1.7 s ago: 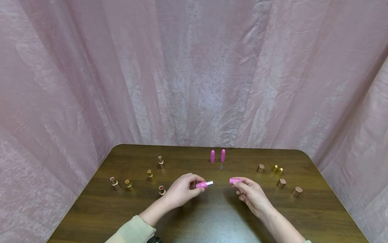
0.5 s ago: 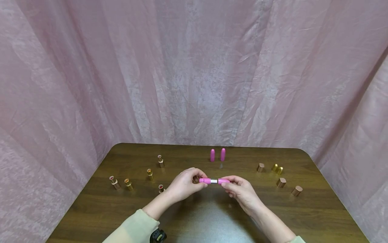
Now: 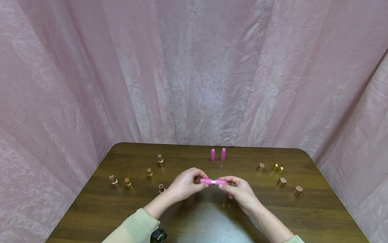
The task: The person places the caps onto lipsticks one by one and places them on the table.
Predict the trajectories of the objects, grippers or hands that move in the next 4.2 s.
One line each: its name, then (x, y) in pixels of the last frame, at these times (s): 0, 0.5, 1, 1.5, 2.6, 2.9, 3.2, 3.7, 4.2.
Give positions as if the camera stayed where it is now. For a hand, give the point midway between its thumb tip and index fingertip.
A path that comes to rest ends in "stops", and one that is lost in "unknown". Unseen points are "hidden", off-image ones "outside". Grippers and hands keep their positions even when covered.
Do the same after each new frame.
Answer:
pink lipstick tube: (206, 181) (207, 181) (207, 182) (208, 184) (201, 156) (203, 159) stops
pink lipstick cap: (221, 182) (219, 183) (218, 184) (217, 183) (202, 150) (204, 153) stops
left hand: (206, 182) (207, 183) (208, 183) (206, 185) (199, 156) (202, 157) (202, 158) (202, 155) (200, 146)
right hand: (216, 182) (215, 183) (214, 183) (212, 182) (231, 180) (233, 183) (233, 185) (234, 186) (251, 174)

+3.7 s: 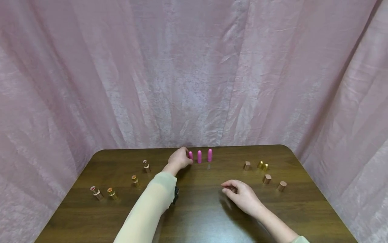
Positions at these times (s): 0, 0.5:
left hand: (188, 157) (185, 148)
right hand: (221, 187) (237, 174)

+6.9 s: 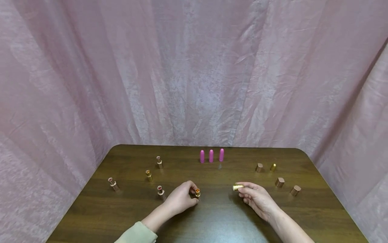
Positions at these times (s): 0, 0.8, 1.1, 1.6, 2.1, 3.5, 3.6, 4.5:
gold lipstick cap: (238, 187) (236, 187) (235, 187) (231, 182) (223, 182) (217, 187) (216, 186) (194, 158)
gold lipstick tube: (198, 194) (200, 189) (199, 189) (202, 184) (206, 182) (208, 187) (208, 187) (192, 163)
left hand: (196, 196) (197, 192) (199, 189) (201, 185) (206, 183) (207, 189) (206, 189) (190, 164)
right hand: (234, 185) (233, 185) (231, 185) (228, 182) (220, 182) (214, 186) (213, 186) (229, 184)

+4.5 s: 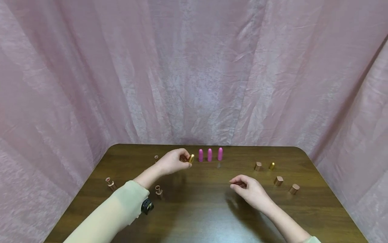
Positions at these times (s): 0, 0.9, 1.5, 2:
left hand: (188, 163) (187, 158) (189, 158) (187, 150)
right hand: (228, 183) (235, 191) (238, 191) (260, 171)

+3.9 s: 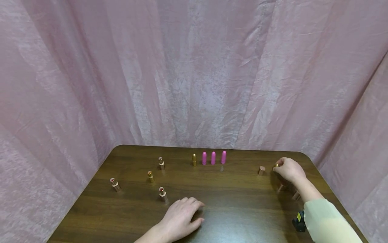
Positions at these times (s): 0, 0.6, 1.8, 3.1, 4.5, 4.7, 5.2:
gold lipstick cap: (276, 165) (261, 161) (237, 188) (236, 189) (228, 186) (225, 186) (220, 188)
gold lipstick tube: (150, 176) (150, 176) (150, 176) (150, 174) (197, 183) (201, 186) (204, 188)
left hand: (201, 211) (199, 210) (151, 166) (149, 175) (195, 185) (199, 187) (203, 189)
right hand: (273, 166) (258, 161) (234, 186) (233, 188) (226, 185) (222, 185) (217, 187)

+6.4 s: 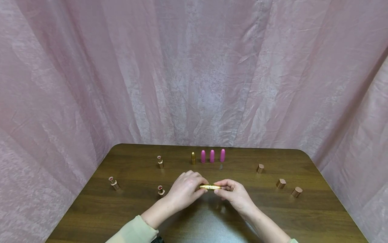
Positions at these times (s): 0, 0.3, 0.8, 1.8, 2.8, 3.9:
gold lipstick cap: (216, 188) (215, 188) (214, 187) (183, 156) stops
gold lipstick tube: (206, 187) (205, 188) (204, 188) (181, 162) (183, 162) (184, 161)
left hand: (205, 188) (204, 189) (205, 188) (180, 162) (181, 162) (177, 154)
right hand: (212, 188) (212, 188) (210, 188) (226, 186) (232, 190) (243, 185)

